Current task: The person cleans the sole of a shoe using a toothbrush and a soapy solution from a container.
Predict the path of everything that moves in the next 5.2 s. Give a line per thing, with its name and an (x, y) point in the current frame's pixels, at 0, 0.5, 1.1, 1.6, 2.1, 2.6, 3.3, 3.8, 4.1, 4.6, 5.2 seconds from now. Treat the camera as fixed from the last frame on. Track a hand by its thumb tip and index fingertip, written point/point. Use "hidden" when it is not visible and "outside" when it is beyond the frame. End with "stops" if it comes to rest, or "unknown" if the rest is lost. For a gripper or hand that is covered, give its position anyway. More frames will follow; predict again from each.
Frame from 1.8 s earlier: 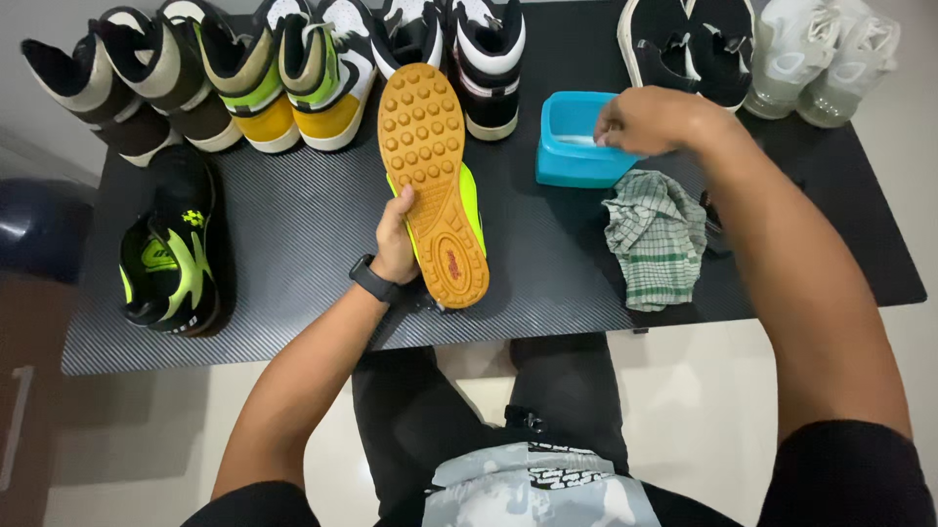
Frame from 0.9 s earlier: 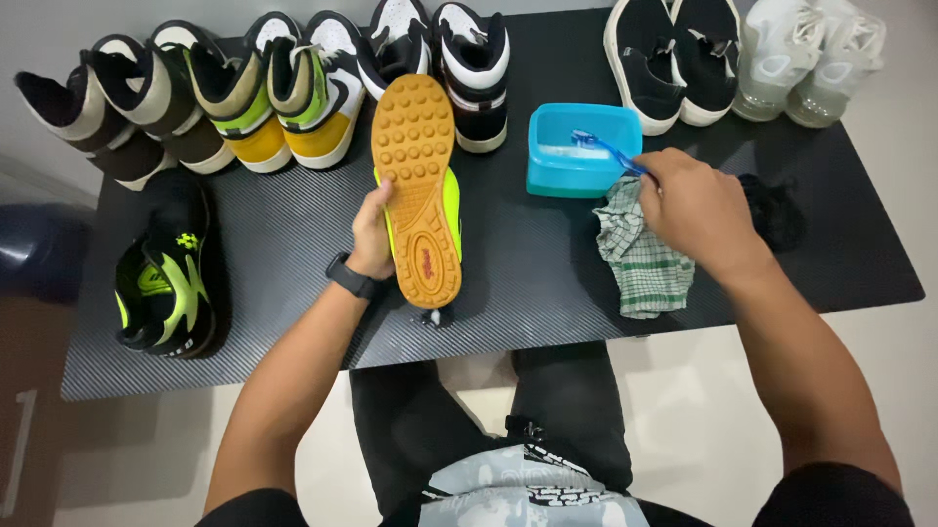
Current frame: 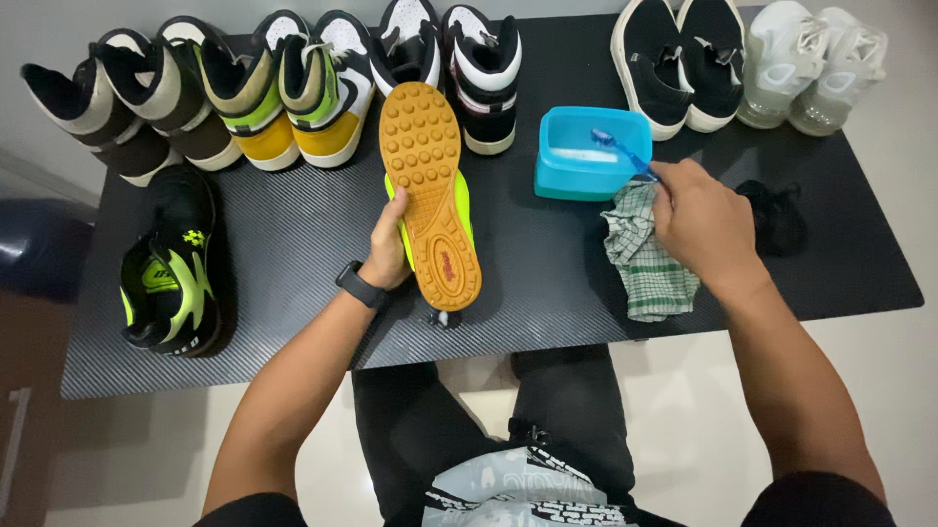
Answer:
blue toothbrush: (635, 158) (539, 198) (469, 141) (470, 123) (477, 116) (478, 116) (479, 121) (489, 117) (491, 116) (494, 125) (448, 157)
left hand: (403, 196)/(432, 176) (409, 201)/(411, 162) (412, 208)/(410, 164) (424, 216)/(413, 168) (423, 215)/(412, 166) (430, 219)/(418, 166) (427, 215)/(419, 165) (427, 220)/(424, 169) (410, 216)/(416, 171) (400, 213)/(406, 172) (417, 214)/(415, 171)
right hand: (663, 194)/(652, 175) (564, 228)/(547, 203) (508, 171)/(478, 146) (508, 154)/(477, 129) (513, 153)/(484, 129) (517, 152)/(489, 124) (517, 158)/(488, 127) (524, 156)/(497, 125) (527, 154)/(500, 126) (530, 156)/(503, 134) (484, 179)/(458, 164)

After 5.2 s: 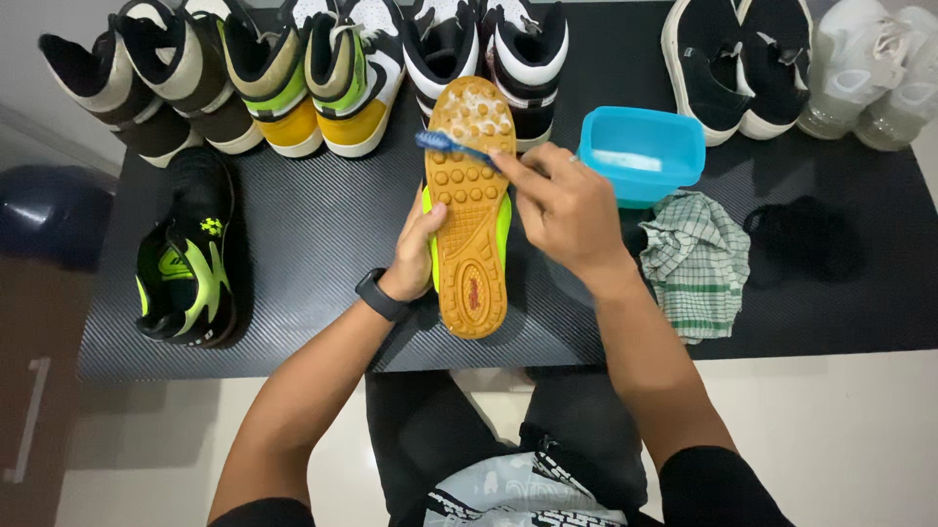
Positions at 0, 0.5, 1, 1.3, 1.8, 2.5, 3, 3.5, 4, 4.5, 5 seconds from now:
neon green shoe with tan rubber sole: (469, 208) (457, 201) (445, 197) (451, 197) (459, 203) (458, 201) (454, 200) (440, 196) (450, 198) (455, 199) (471, 212)
blue toothbrush: (485, 158) (523, 134) (519, 142) (497, 157) (490, 161) (501, 162) (510, 165) (522, 153) (488, 192) (481, 193) (536, 132)
left hand: (446, 215)/(446, 168) (427, 198)/(437, 157) (411, 195)/(440, 169) (421, 193)/(435, 163) (429, 199)/(438, 167) (425, 197)/(436, 162) (420, 198)/(434, 163) (400, 189)/(432, 165) (405, 191)/(430, 166) (416, 196)/(437, 167) (451, 218)/(448, 163)
right hand: (522, 184)/(495, 166) (561, 168)/(530, 145) (557, 175)/(528, 154) (535, 185)/(509, 166) (526, 184)/(500, 170) (538, 190)/(507, 168) (546, 193)/(518, 175) (557, 188)/(531, 166) (522, 208)/(493, 194) (516, 210)/(485, 192) (570, 171)/(546, 145)

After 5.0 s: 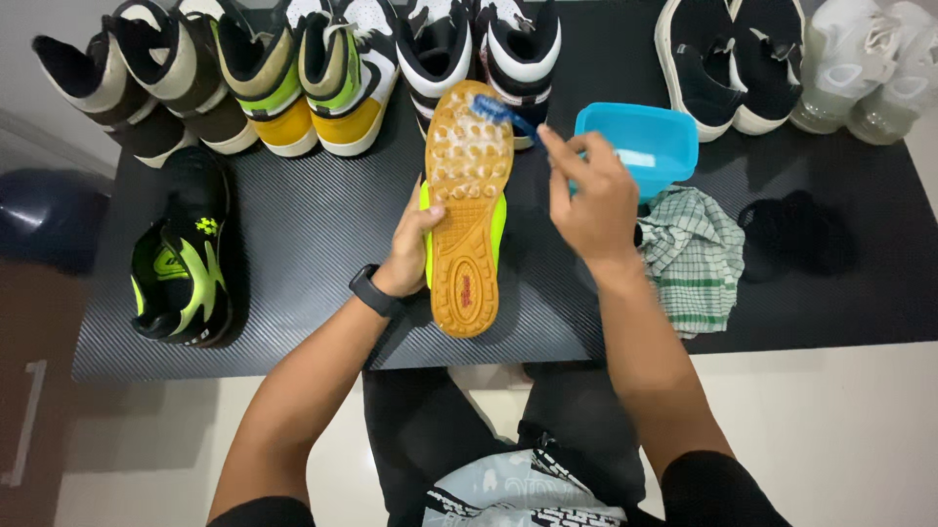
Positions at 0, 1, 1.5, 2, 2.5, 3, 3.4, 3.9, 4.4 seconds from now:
neon green shoe with tan rubber sole: (466, 209) (477, 220) (472, 219) (470, 218) (469, 218) (471, 219) (458, 213) (441, 201) (441, 199)
blue toothbrush: (529, 129) (527, 122) (504, 148) (496, 163) (516, 150) (543, 133) (545, 130) (534, 140) (520, 148)
left hand: (446, 215)/(442, 161) (463, 232)/(457, 172) (460, 228)/(453, 168) (456, 219)/(455, 165) (453, 220)/(454, 168) (453, 219)/(453, 167) (432, 218)/(451, 177) (410, 207)/(443, 175) (415, 203)/(441, 169)
right hand: (563, 167)/(539, 141) (558, 155)/(538, 134) (542, 171)/(512, 152) (530, 183)/(501, 167) (550, 174)/(524, 158) (571, 167)/(553, 145) (570, 165)/(558, 144) (560, 170)/(542, 146) (551, 180)/(533, 157)

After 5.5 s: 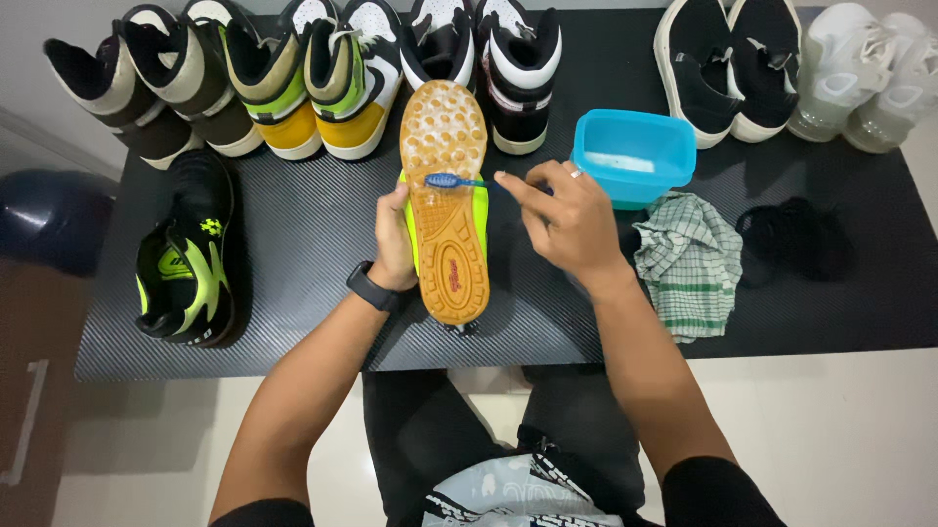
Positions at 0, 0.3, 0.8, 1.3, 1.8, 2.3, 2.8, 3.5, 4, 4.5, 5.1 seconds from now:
neon green shoe with tan rubber sole: (447, 202) (451, 205) (446, 206) (452, 207) (448, 207) (451, 210) (454, 210) (458, 212) (448, 207) (462, 218) (455, 215)
blue toothbrush: (491, 183) (486, 178) (485, 197) (493, 213) (506, 199) (493, 200) (501, 189) (495, 187) (520, 166) (513, 165) (531, 155)
left hand: (399, 183)/(433, 163) (410, 193)/(430, 168) (401, 184)/(432, 163) (410, 190)/(438, 164) (404, 185)/(439, 167) (413, 186)/(448, 171) (412, 191)/(435, 167) (414, 192)/(441, 173) (405, 190)/(435, 172) (424, 198)/(445, 169) (423, 201)/(445, 169)
right hand: (530, 200)/(500, 187) (524, 199)/(496, 180) (523, 211)/(492, 198) (531, 218)/(493, 213) (547, 206)/(512, 201) (530, 208)/(498, 201) (540, 200)/(509, 192) (531, 202)/(502, 191) (555, 183)/(529, 170) (554, 182)/(524, 167) (563, 175)/(540, 157)

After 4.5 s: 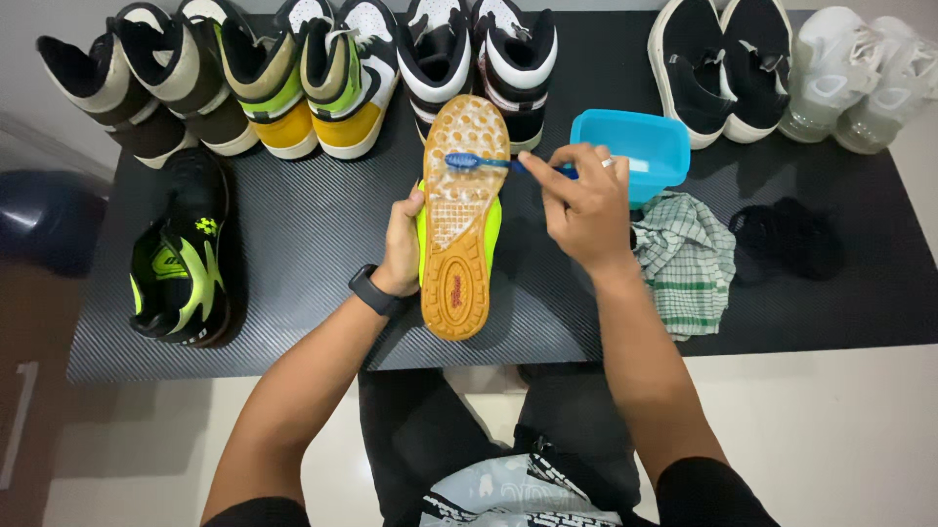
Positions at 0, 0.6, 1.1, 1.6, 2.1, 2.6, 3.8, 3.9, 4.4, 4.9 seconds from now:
neon green shoe with tan rubber sole: (460, 218) (453, 215) (468, 227) (472, 231) (445, 220) (434, 213) (467, 227) stops
blue toothbrush: (511, 165) (529, 155) (510, 165) (530, 132) (542, 132) (538, 140) (527, 147) (541, 134) (546, 128) (520, 156)
left hand: (422, 198)/(444, 169) (421, 200)/(443, 169) (444, 224)/(453, 177) (451, 231)/(464, 178) (409, 213)/(445, 185) (391, 197)/(434, 177) (441, 223)/(459, 178) (443, 222)/(461, 175) (451, 235)/(467, 182) (446, 228)/(459, 177)
right hand: (552, 182)/(522, 167) (561, 175)/(538, 157) (546, 177)/(518, 159) (562, 158)/(539, 143) (570, 157)/(552, 140) (566, 162)/(547, 144) (561, 168)/(538, 152) (574, 161)/(553, 145) (575, 157)/(557, 137) (555, 177)/(529, 156)

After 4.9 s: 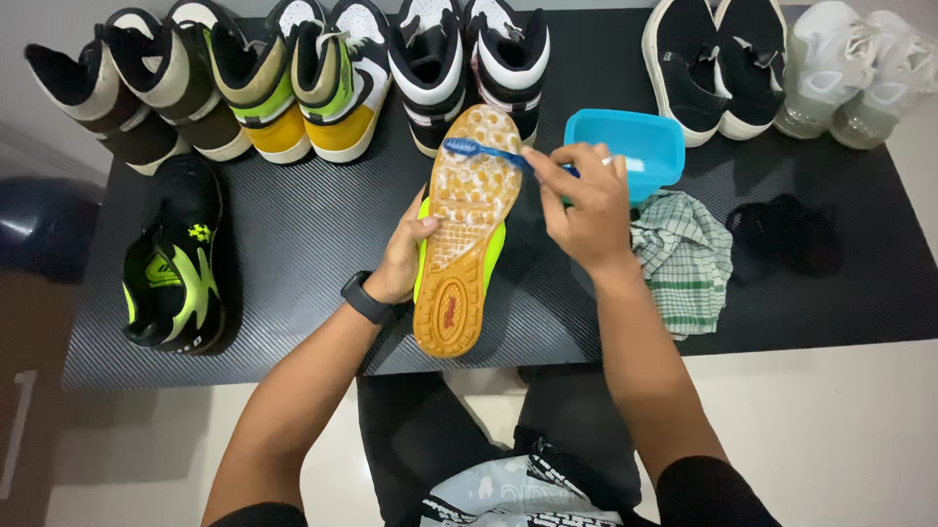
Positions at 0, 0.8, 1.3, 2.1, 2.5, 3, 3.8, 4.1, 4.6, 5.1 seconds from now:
neon green shoe with tan rubber sole: (463, 231) (455, 227) (451, 223) (445, 218) (454, 225) (462, 234) (457, 228) (452, 223) stops
blue toothbrush: (513, 158) (496, 180) (498, 192) (529, 152) (542, 131) (536, 130) (520, 153) (507, 164) (504, 168) (498, 179)
left hand: (441, 232)/(453, 180) (425, 217)/(444, 179) (425, 221)/(446, 176) (414, 221)/(434, 175) (423, 227)/(444, 181) (436, 234)/(458, 188) (429, 226)/(445, 181) (424, 223)/(440, 182) stops
right hand: (549, 178)/(522, 158) (537, 192)/(509, 180) (536, 202)/(510, 193) (561, 173)/(538, 155) (575, 158)/(554, 142) (565, 159)/(549, 142) (552, 176)/(533, 160) (543, 183)/(522, 169) (543, 182)/(521, 170) (537, 193)/(515, 182)

